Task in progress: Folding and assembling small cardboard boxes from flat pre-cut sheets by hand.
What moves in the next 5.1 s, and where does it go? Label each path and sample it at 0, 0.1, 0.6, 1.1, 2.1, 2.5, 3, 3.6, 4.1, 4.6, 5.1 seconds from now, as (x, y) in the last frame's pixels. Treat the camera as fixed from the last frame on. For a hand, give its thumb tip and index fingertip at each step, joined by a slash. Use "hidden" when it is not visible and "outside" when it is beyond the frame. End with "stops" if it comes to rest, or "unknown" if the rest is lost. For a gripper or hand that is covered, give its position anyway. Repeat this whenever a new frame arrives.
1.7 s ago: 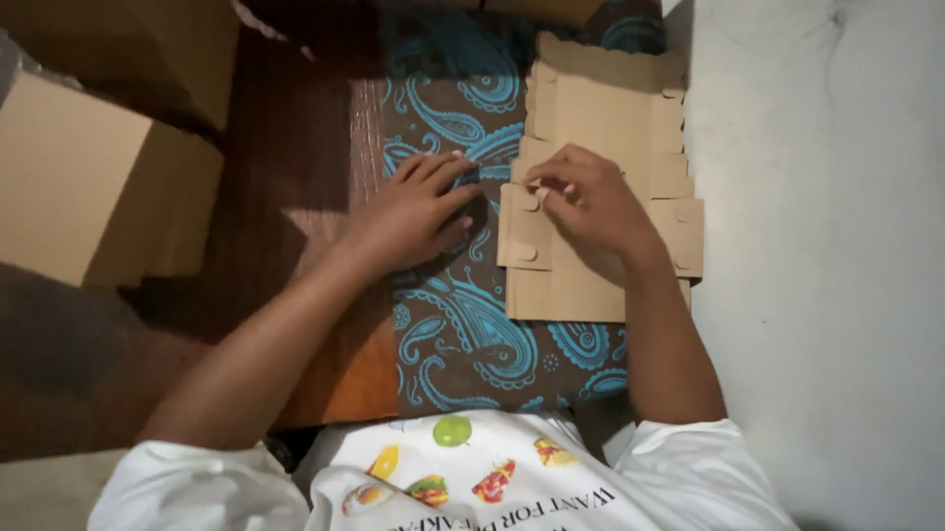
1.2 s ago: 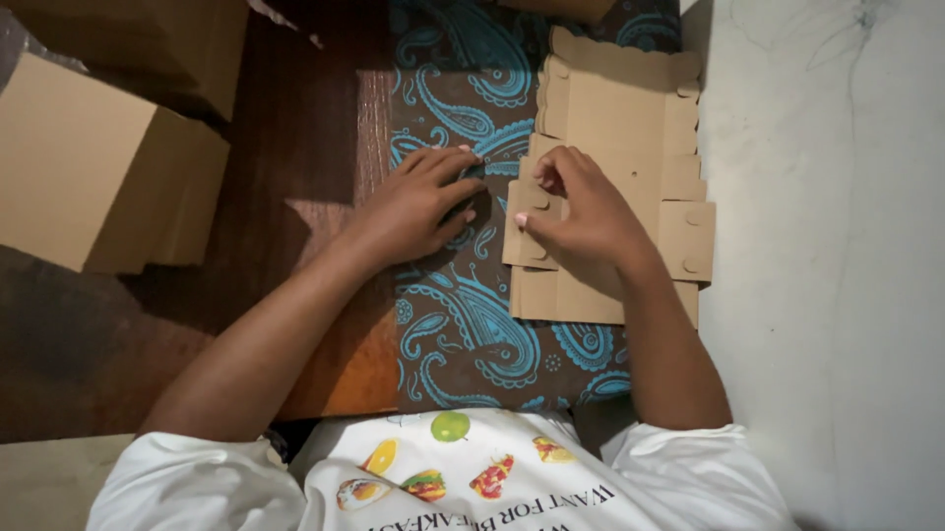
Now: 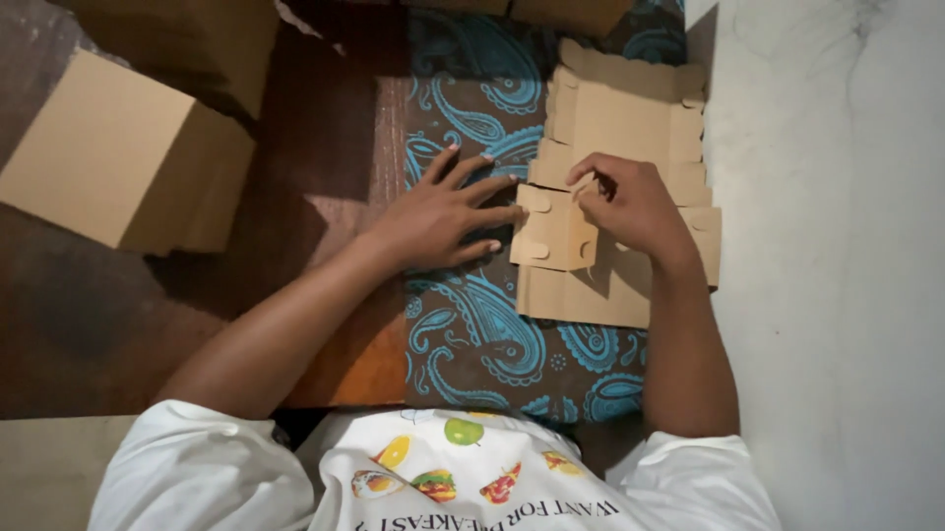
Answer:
flat pre-cut brown cardboard box sheet: (623, 189) (624, 189) (750, 169) (542, 209) (434, 204) (438, 210) (436, 220) (434, 220) (432, 218) (436, 219) (438, 171)
left hand: (498, 246)/(524, 214) (498, 246)/(523, 214) (498, 248)/(526, 211) (409, 123)/(455, 119) (374, 108)/(354, 74) (368, 102)/(373, 69) (379, 100)/(392, 86) (389, 84)/(405, 111) (400, 103)/(393, 40) (362, 77)/(373, 61) (369, 101)/(373, 78)
right hand: (590, 204)/(570, 184) (591, 201)/(572, 182) (803, 202)/(824, 166) (456, 282)/(442, 264) (510, 103)/(514, 93) (522, 105)/(512, 101) (517, 108)/(511, 72) (498, 102)/(503, 110) (489, 109)/(503, 57) (510, 96)/(517, 66) (526, 102)/(522, 96)

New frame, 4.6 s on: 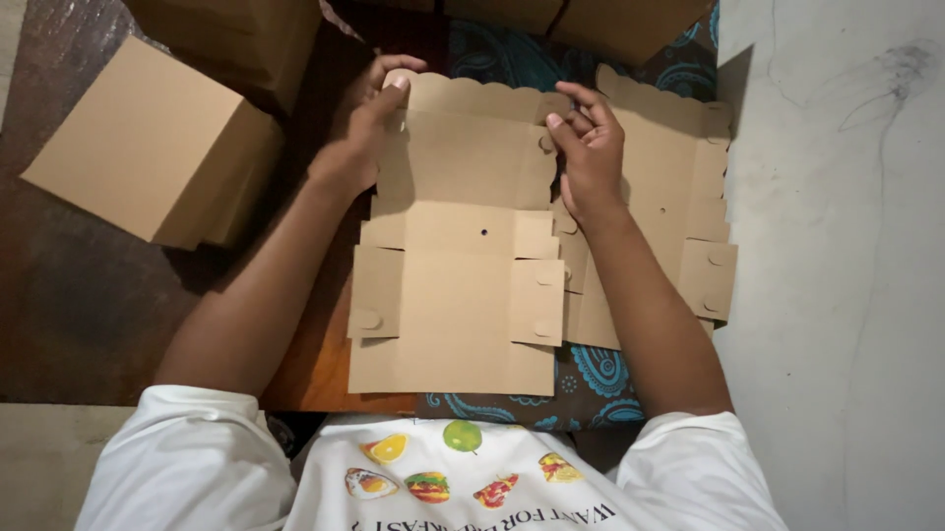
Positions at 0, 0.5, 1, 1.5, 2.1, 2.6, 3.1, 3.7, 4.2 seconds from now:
flat pre-cut brown cardboard box sheet: (462, 230) (469, 182) (475, 198) (472, 208) (465, 213) (474, 197) (477, 186) (485, 171) (483, 169)
left hand: (407, 84)/(418, 69) (409, 108)/(413, 85) (441, 133)/(422, 118) (437, 115)/(439, 123) (425, 110)/(423, 115) (430, 131)/(414, 126) (437, 129)/(425, 129) (445, 125)/(427, 82) (404, 122)/(426, 70)
right hand: (550, 116)/(560, 88) (565, 124)/(563, 118) (532, 133)/(539, 127) (536, 131)/(551, 113) (526, 134)/(538, 162) (527, 146)/(553, 167) (529, 145)/(549, 160) (551, 124)/(579, 74) (573, 136)/(568, 74)

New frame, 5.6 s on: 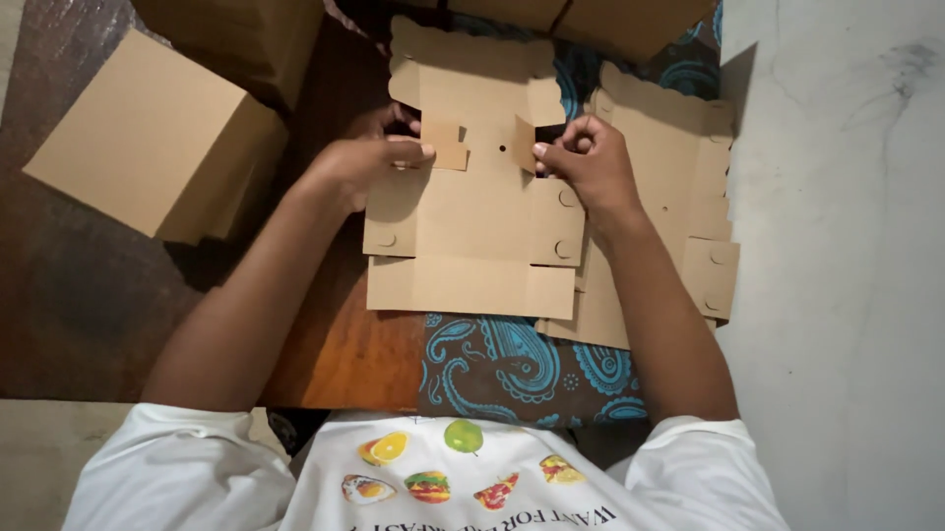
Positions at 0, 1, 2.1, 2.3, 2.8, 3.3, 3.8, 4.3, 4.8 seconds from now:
flat pre-cut brown cardboard box sheet: (478, 155) (488, 181) (480, 166) (484, 168) (484, 134) (475, 151) (485, 154) stops
left hand: (425, 154)/(416, 133) (437, 168)/(429, 166) (450, 174)/(439, 169) (466, 176)/(443, 163) (411, 138)/(390, 106) (402, 189)/(387, 140) (449, 225)/(453, 218) (436, 207)/(437, 208) (419, 227)/(435, 204)
right hand: (534, 148)/(560, 140) (540, 155)/(545, 160) (538, 146)/(536, 166) (522, 167)/(529, 170) (569, 158)/(566, 121) (561, 205)/(577, 132) (520, 231)/(515, 205) (528, 207)/(521, 201) (532, 239)/(518, 212)

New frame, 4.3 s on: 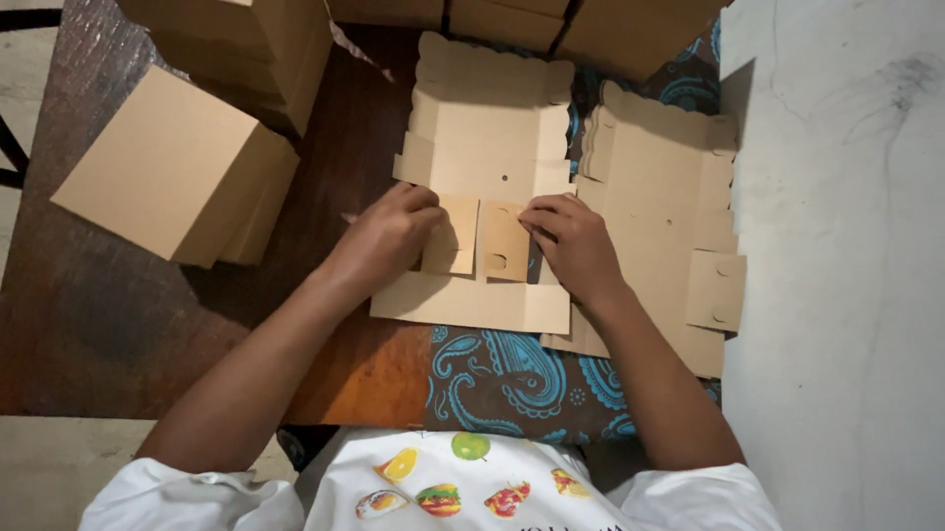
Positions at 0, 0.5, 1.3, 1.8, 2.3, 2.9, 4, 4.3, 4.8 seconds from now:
flat pre-cut brown cardboard box sheet: (483, 177) (483, 179) (480, 175) (480, 174) (480, 170) (480, 171) (471, 195) stops
left hand: (438, 227)/(440, 228) (422, 247)/(437, 225) (422, 267)/(424, 229) (366, 283)/(388, 247) (425, 289)/(415, 236) (422, 316)/(414, 241) (379, 305)/(398, 256) (512, 231)/(519, 199) (557, 199)/(555, 149)
right hand: (529, 226)/(521, 221) (532, 258)/(518, 231) (540, 272)/(547, 254) (577, 304)/(541, 257) (519, 297)/(529, 260) (522, 321)/(507, 265) (533, 337)/(537, 332) (559, 217)/(550, 207) (557, 87)/(555, 66)

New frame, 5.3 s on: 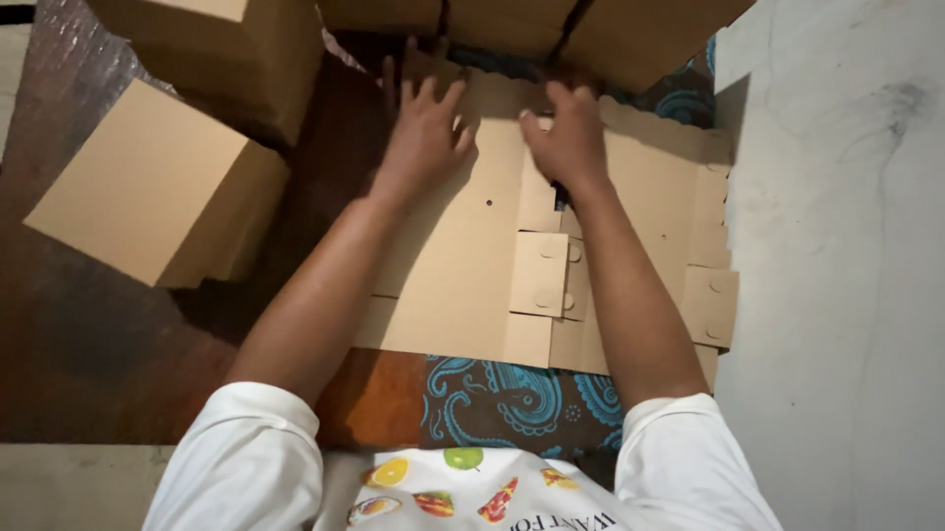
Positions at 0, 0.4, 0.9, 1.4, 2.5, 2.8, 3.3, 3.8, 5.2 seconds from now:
flat pre-cut brown cardboard box sheet: (467, 202) (467, 203) (466, 201) (464, 197) (457, 246) (463, 251) (467, 251) (454, 223) (464, 196)
left hand: (473, 124)/(466, 81) (464, 120)/(485, 95) (492, 149)/(491, 103) (491, 151)/(464, 95) (497, 349)/(482, 342) (468, 228)/(463, 189) (443, 210)/(433, 167) (371, 142)/(368, 78) (445, 286)/(442, 243)
right hand: (531, 110)/(546, 94) (545, 117)/(530, 111) (515, 140)/(499, 102) (512, 137)/(526, 100) (511, 284)/(503, 268) (478, 227)/(474, 188) (506, 268)/(514, 205) (564, 133)/(603, 96) (459, 294)/(476, 273)

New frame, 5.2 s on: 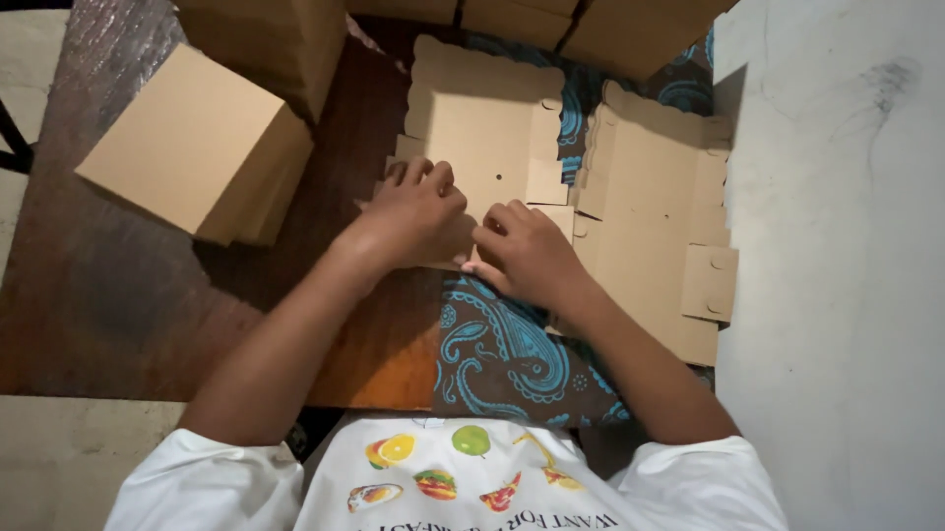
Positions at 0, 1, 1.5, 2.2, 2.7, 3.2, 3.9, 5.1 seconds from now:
flat pre-cut brown cardboard box sheet: (477, 174) (492, 144) (501, 141) (491, 141) (493, 140) (496, 140) (484, 166) (482, 214)
left hand: (458, 261)/(455, 220) (420, 169)/(414, 139) (452, 180)/(468, 154) (464, 194)/(459, 169) (447, 189)/(432, 107) (441, 168)/(430, 101) (349, 92)/(390, 102) (544, 187)/(545, 131)
right hand: (471, 268)/(488, 248) (576, 208)/(569, 189) (558, 127)/(570, 98) (488, 206)/(494, 153) (533, 209)/(545, 106) (520, 200)/(536, 107) (547, 253)/(505, 202) (549, 121)/(553, 81)

